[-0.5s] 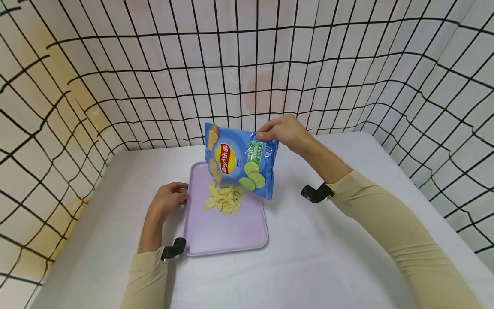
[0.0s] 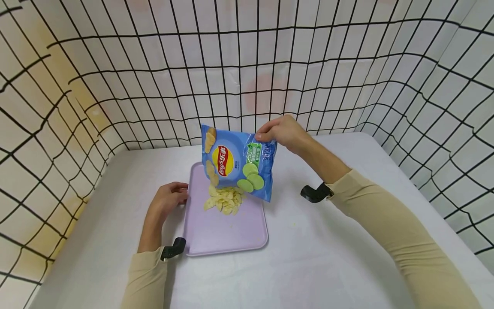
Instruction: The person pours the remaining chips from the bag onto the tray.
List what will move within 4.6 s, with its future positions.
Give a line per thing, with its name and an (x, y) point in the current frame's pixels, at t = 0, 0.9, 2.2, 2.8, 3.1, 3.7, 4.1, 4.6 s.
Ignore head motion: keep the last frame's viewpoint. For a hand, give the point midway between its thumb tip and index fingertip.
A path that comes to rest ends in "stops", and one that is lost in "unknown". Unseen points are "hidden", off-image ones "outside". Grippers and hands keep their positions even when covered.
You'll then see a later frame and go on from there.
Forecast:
blue Lay's chip bag: (239, 162) (238, 162) (237, 157) (236, 153) (235, 154) (233, 158) (232, 157) (227, 156)
right hand: (259, 136) (258, 133) (259, 130) (258, 126) (256, 127) (250, 129) (245, 127) (237, 126)

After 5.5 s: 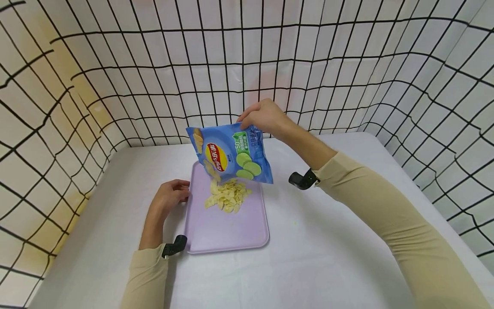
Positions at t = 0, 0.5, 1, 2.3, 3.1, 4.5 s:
blue Lay's chip bag: (230, 154) (225, 153) (229, 152) (229, 150) (230, 153) (251, 158)
right hand: (243, 123) (242, 122) (241, 121) (245, 118) (246, 122) (279, 133)

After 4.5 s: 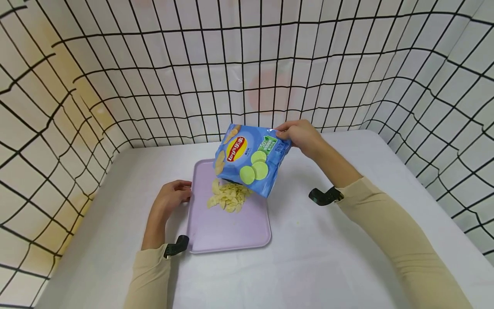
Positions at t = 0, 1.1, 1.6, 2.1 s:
blue Lay's chip bag: (251, 158) (290, 167) (293, 181) (293, 187)
right hand: (279, 133) (320, 161) (323, 177) (318, 183)

